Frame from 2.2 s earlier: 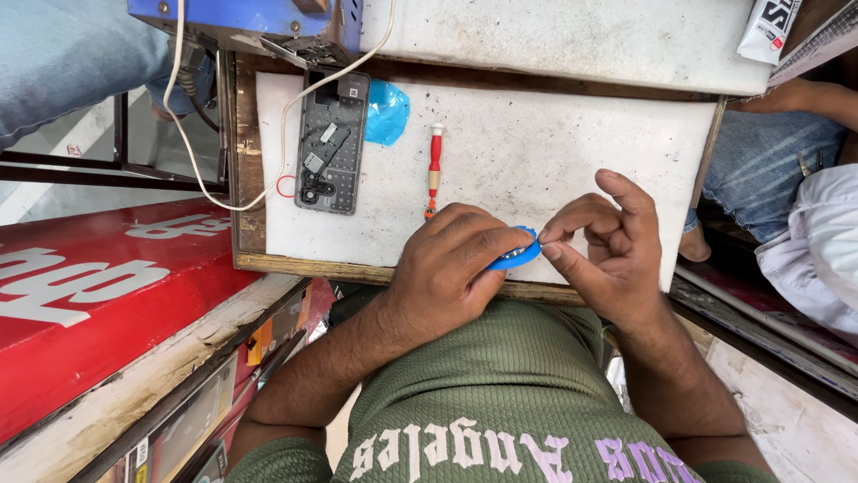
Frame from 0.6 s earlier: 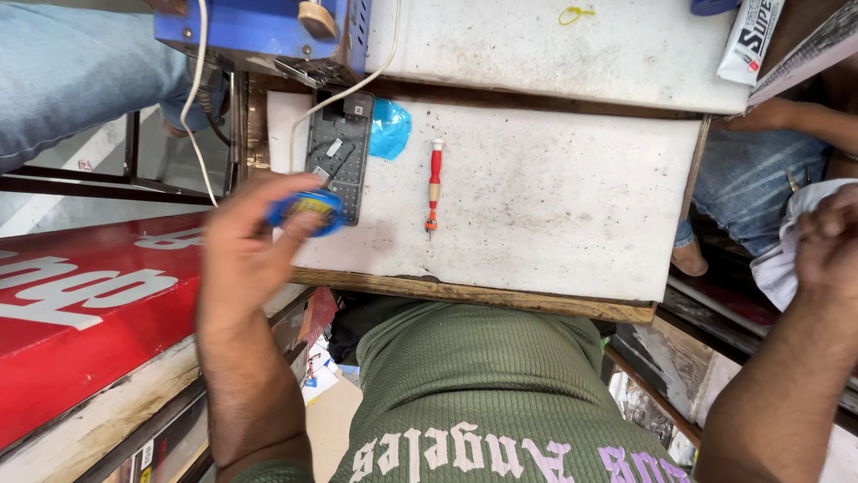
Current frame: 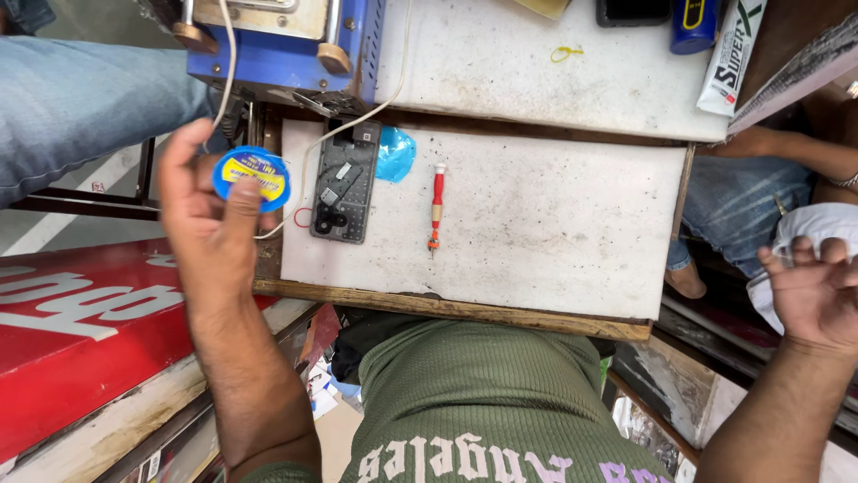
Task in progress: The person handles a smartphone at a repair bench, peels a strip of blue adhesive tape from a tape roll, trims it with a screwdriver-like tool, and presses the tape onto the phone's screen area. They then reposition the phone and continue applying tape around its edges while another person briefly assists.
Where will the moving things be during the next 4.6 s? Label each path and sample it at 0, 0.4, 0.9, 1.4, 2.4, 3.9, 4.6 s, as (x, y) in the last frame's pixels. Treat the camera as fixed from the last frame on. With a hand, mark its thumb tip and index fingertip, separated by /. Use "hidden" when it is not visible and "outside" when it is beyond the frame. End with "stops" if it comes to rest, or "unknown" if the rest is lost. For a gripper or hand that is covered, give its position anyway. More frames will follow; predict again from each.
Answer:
blue wire spool with yellow label: (252, 180) (289, 187) (290, 172) (340, 182) (382, 192) (398, 203) (341, 204)
left hand: (247, 175)/(214, 149) (282, 176)/(262, 167) (284, 159)/(261, 156) (342, 183)/(319, 156) (395, 189)/(373, 163) (402, 209)/(392, 180) (353, 203)/(347, 182)

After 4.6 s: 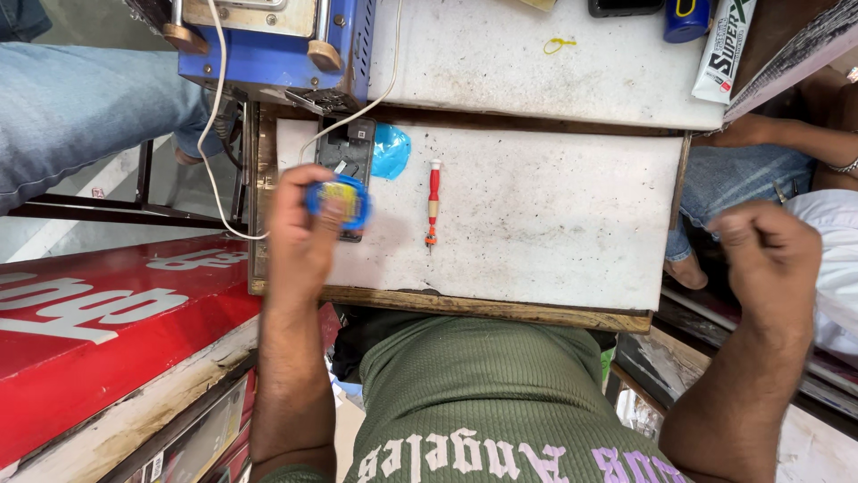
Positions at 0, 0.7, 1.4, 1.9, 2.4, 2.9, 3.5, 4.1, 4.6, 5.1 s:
blue wire spool with yellow label: (338, 203) (407, 228) (381, 228) (398, 236) (436, 238) (433, 246) (394, 252) (362, 239) (343, 236) (394, 258)
small red screwdriver: (433, 204) (391, 182) (389, 199) stops
left hand: (350, 201)/(343, 180) (413, 216)/(418, 204) (412, 219)/(397, 210) (423, 219)/(411, 214) (462, 235)/(453, 227) (463, 245)/(453, 240) (424, 242)/(410, 237) (396, 224)/(384, 223) (379, 222)/(365, 218) (515, 306)/(509, 294)
right hand: (730, 216)/(722, 231) (857, 214)/(829, 239) outside/(857, 251) (804, 201)/(776, 229) (760, 222)/(776, 271) (784, 211)/(772, 256) (760, 203)/(752, 250) (730, 206)/(739, 256) (747, 207)/(761, 198) (520, 324)/(517, 284)

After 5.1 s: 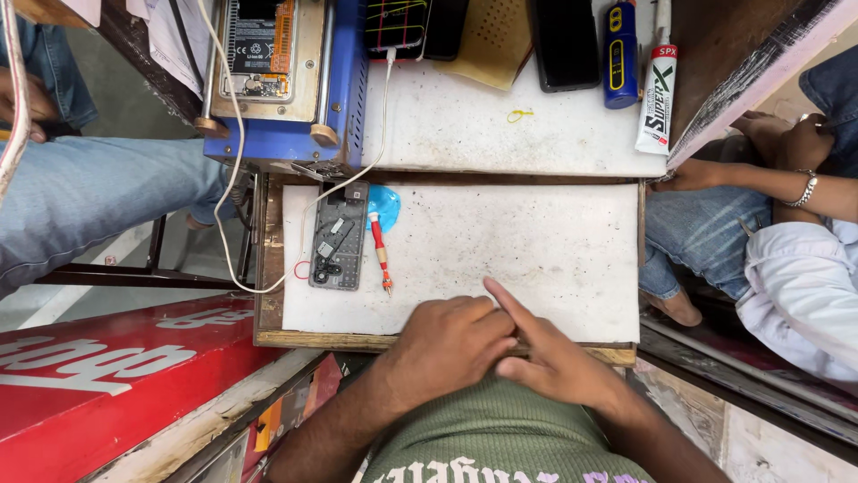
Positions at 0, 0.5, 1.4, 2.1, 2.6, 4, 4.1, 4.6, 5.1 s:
blue wire spool with yellow label: (390, 303) (436, 321) (426, 295) (351, 320) (344, 297) stops
opened smartphone with black screen: (260, 44) (260, 44) (260, 44) (260, 44) (260, 44) outside outside outside outside
small red screwdriver: (381, 252) (381, 252) (381, 252) (359, 252) stops
left hand: (504, 344)/(497, 332) (450, 321)/(444, 311) (433, 282)/(431, 278) (358, 310)/(358, 296) (349, 281)/(341, 255) (298, 35)/outside (295, 39)/outside (295, 41)/outside (299, 47)/(279, 1)
right hand: (512, 363)/(506, 325) (699, 274)/(687, 293) (672, 264)/(653, 282) (685, 270)/(671, 294) (626, 292)/(617, 299) (615, 289)/(610, 277) (618, 290)/(611, 279) (598, 302)/(589, 289) (587, 312)/(571, 291)

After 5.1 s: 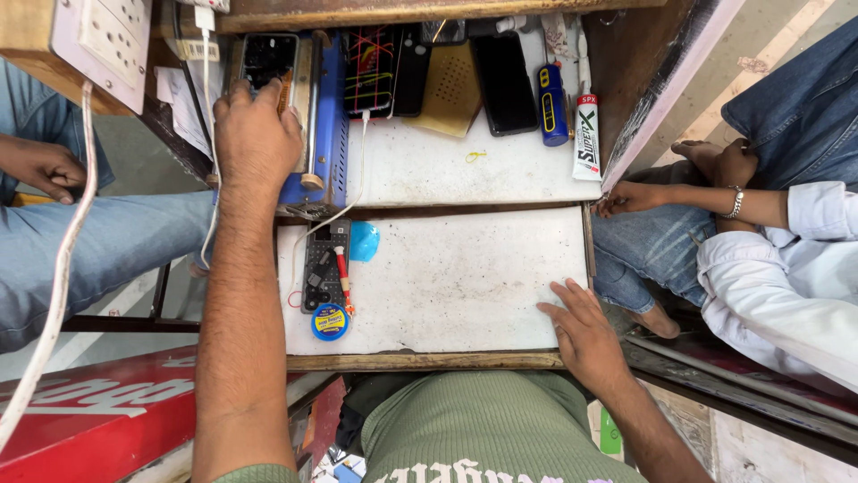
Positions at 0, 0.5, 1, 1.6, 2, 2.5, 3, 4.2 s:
left hand: (291, 113)/(274, 79) (286, 114)/(267, 82) (290, 115)/(269, 83) (290, 110)/(264, 85) (283, 114)/(258, 95) (287, 115)/(262, 97) (289, 115)/(263, 97) (292, 111)/(259, 89)

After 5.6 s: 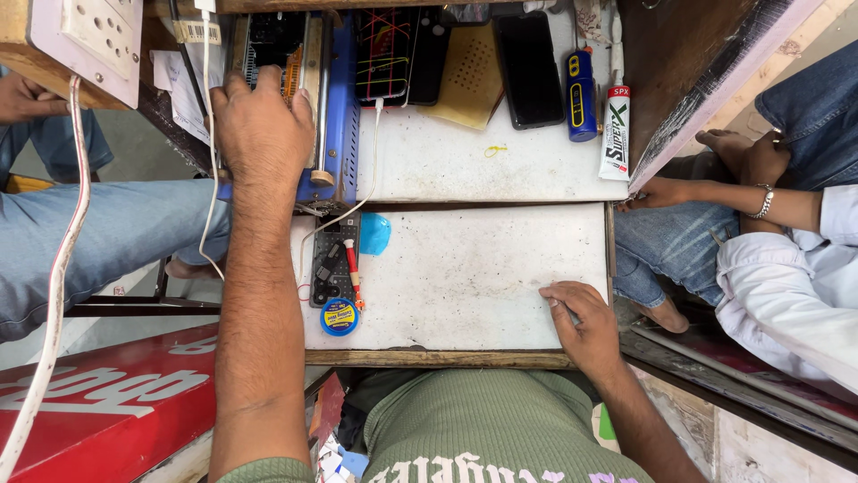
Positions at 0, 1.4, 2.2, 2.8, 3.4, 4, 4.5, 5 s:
opened smartphone with black screen: (273, 56) (273, 54) (273, 53) (273, 53) (264, 41) (276, 44) (272, 30) (456, 222)
left hand: (302, 98)/(270, 74) (302, 95)/(270, 64) (303, 92)/(270, 67) (302, 93)/(267, 69) (295, 81)/(262, 57) (324, 90)/(265, 47) (297, 85)/(267, 50) (429, 251)/(432, 224)
right hand: (552, 302)/(544, 292) (553, 301)/(544, 292) (553, 299)/(544, 291) (560, 296)/(557, 282) (558, 298)/(553, 287) (558, 299)/(552, 287) (557, 298)/(551, 286) (535, 309)/(528, 285)

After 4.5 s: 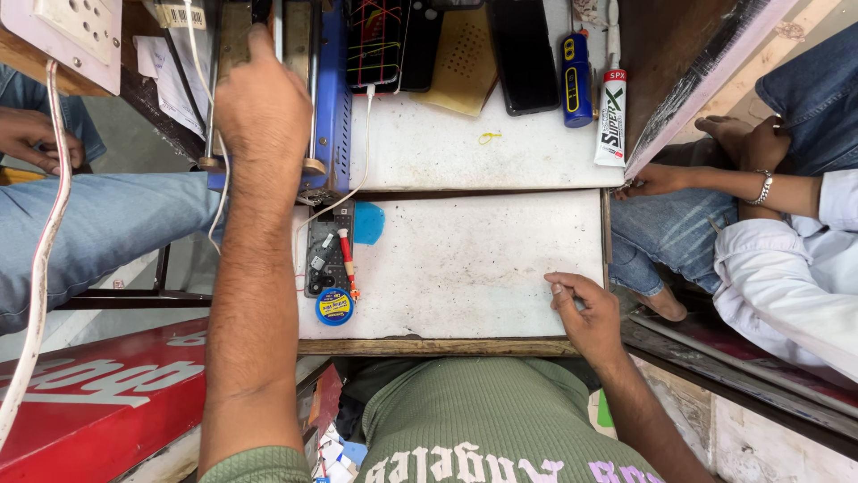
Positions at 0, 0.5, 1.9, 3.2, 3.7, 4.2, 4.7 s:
blue wire spool with yellow label: (334, 306) (334, 306) (334, 306) (334, 306) (339, 310) (438, 345) (422, 263)
opened smartphone with black screen: (261, 16) (451, 211) (475, 261) (489, 272) stops
left hand: (288, 72)/(257, 37) (424, 240)/(426, 213) (503, 303)/(453, 231) (462, 298)/(450, 264) (356, 327)/(320, 307) (430, 354)/(436, 333) (426, 266)/(434, 237)
right hand: (554, 287)/(548, 275) (531, 297)/(524, 274) (503, 290)/(488, 260) (512, 278)/(515, 245) (520, 280)/(520, 254) (443, 377)/(428, 330) (620, 218)/(597, 241)

